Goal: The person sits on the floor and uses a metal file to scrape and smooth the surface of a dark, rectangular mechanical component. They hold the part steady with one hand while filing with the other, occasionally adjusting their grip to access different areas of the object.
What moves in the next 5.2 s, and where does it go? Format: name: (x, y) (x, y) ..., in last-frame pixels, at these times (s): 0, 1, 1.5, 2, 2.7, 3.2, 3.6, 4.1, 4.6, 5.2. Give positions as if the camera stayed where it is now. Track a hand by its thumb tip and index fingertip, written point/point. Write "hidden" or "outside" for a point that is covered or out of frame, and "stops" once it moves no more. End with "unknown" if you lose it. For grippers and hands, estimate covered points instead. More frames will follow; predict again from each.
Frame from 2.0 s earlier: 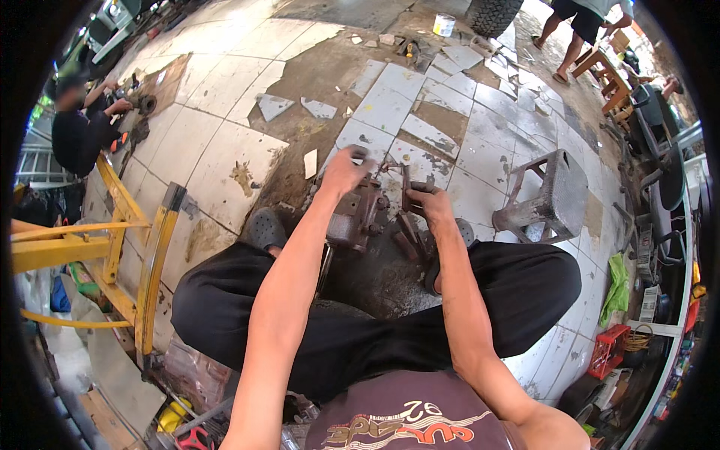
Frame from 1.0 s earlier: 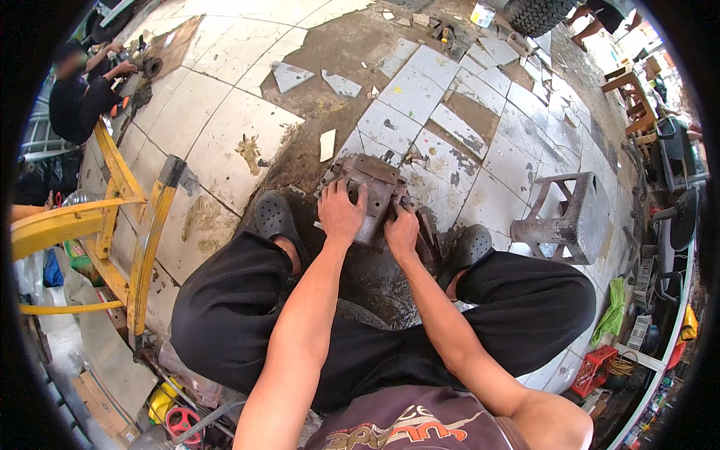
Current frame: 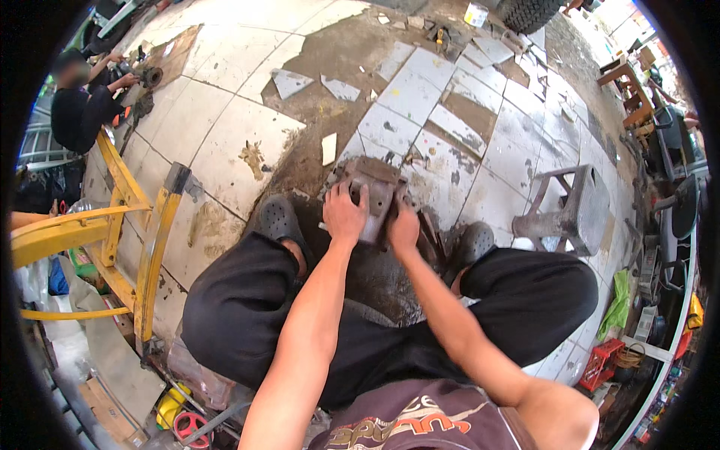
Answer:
flat metal file: (395, 210) (398, 205) (392, 212) (386, 218) (396, 206) (384, 223) (395, 206) (395, 205) (391, 213) (397, 203)
right hand: (396, 216)/(397, 198) (397, 217)/(401, 188) (390, 223)/(401, 189) (386, 227)/(397, 195) (390, 216)/(400, 186) (387, 228)/(397, 197) (387, 223)/(400, 191) (388, 218)/(402, 186) (391, 226)/(401, 191) (391, 220)/(403, 184)

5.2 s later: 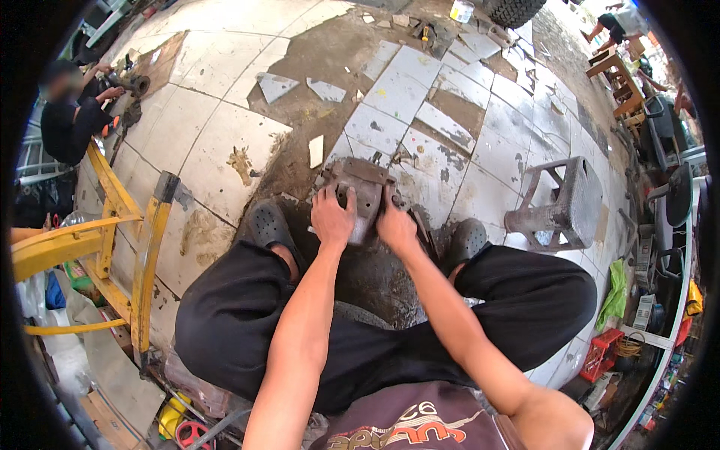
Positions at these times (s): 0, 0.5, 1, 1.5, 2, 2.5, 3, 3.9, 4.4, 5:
flat metal file: (385, 204) (378, 224) (377, 226) (381, 218) (383, 205) (383, 209) (382, 209) (386, 209) (387, 203) (381, 213)
right hand: (380, 221)/(390, 184) (376, 233)/(386, 197) (372, 239)/(386, 201) (381, 238)/(384, 204) (387, 219)/(387, 189) (385, 220)/(386, 188) (385, 217)/(386, 189) (387, 224)/(385, 200) stops

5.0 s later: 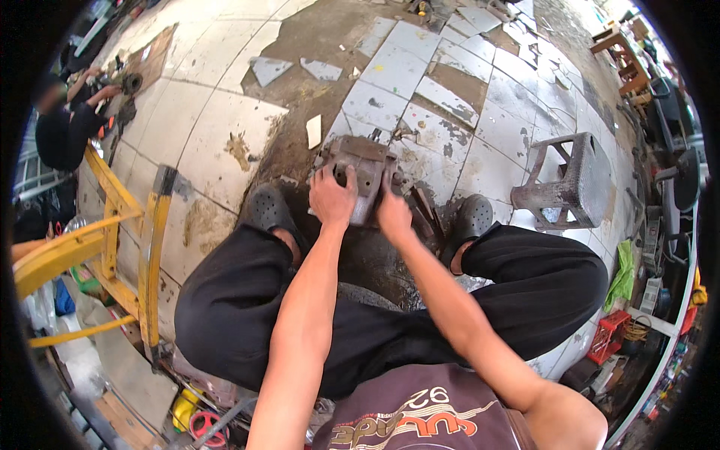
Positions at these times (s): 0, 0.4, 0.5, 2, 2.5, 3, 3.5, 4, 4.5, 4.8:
flat metal file: (385, 190) (386, 183) (385, 181) (379, 207) (385, 198) (399, 179) (398, 174) (394, 189) (393, 199) (390, 206)
right hand: (388, 203)/(390, 171) (387, 197)/(390, 165) (385, 200)/(388, 169) (383, 212)/(387, 177) (386, 211)/(389, 178) (403, 198)/(388, 173) (399, 185)/(393, 168) (392, 192)/(389, 180) (395, 200)/(391, 188) (393, 201)/(391, 188)

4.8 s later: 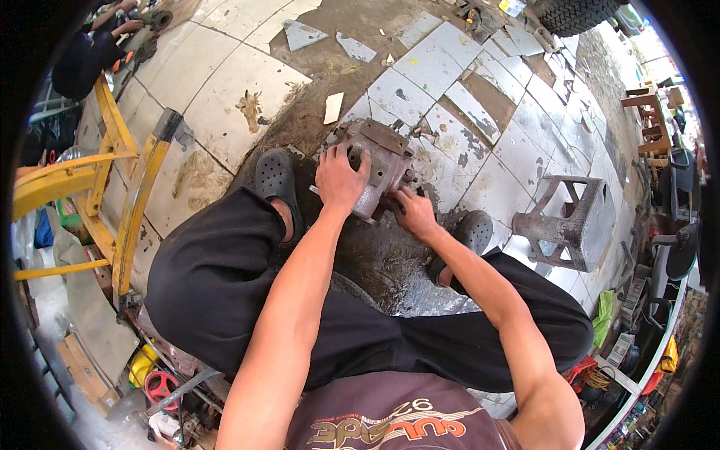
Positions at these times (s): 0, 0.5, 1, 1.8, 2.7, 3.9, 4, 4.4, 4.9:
flat metal file: (395, 201) (396, 202) (401, 193) (407, 179) (414, 174) (412, 191) (428, 165) (430, 156) (429, 174)
right hand: (398, 196)/(400, 184) (398, 203)/(400, 185) (402, 199)/(401, 186) (402, 193)/(406, 178) (414, 177)/(421, 161) (416, 200)/(410, 187) (423, 178)/(421, 160) (438, 168)/(433, 160) (428, 178)/(433, 165)

